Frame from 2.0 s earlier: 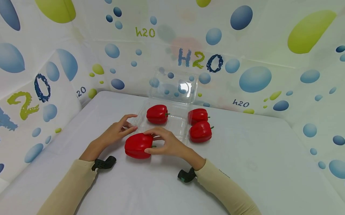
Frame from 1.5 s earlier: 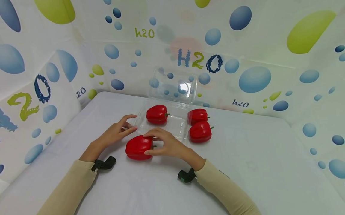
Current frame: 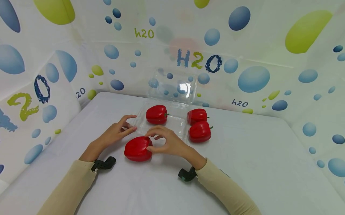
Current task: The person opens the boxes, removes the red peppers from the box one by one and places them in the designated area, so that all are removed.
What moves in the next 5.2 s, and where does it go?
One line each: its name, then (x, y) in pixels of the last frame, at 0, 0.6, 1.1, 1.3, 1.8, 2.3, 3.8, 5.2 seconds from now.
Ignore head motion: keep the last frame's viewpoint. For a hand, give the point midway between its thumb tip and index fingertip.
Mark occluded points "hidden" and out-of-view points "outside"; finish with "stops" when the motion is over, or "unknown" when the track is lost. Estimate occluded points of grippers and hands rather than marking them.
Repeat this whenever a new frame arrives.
right hand: (143, 143) (146, 139) (148, 135) (150, 134) (152, 130) (154, 125) (157, 114) (156, 116)

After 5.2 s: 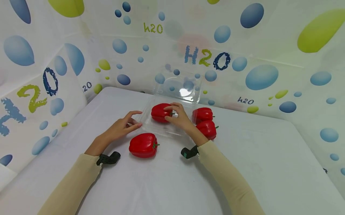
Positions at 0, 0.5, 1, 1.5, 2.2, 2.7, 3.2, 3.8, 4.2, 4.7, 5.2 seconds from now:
red bell pepper: (162, 113) (163, 113) (164, 113) (163, 114) (162, 114) (162, 113) (163, 115) (166, 117) (167, 117) (167, 116) (170, 117)
right hand: (161, 113) (161, 114) (162, 114) (162, 113) (161, 113) (163, 113) (163, 115) (166, 116) (167, 116) (169, 116) (171, 117)

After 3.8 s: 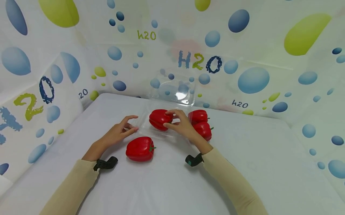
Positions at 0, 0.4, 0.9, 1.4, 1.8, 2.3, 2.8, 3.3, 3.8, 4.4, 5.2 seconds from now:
red bell pepper: (161, 119) (161, 119) (162, 119) (164, 120) (165, 122) (164, 125) (167, 127) (170, 131) (170, 136) (171, 144) (168, 150)
right hand: (161, 119) (162, 119) (164, 119) (166, 120) (167, 123) (167, 126) (170, 128) (174, 132) (175, 138) (175, 145) (173, 150)

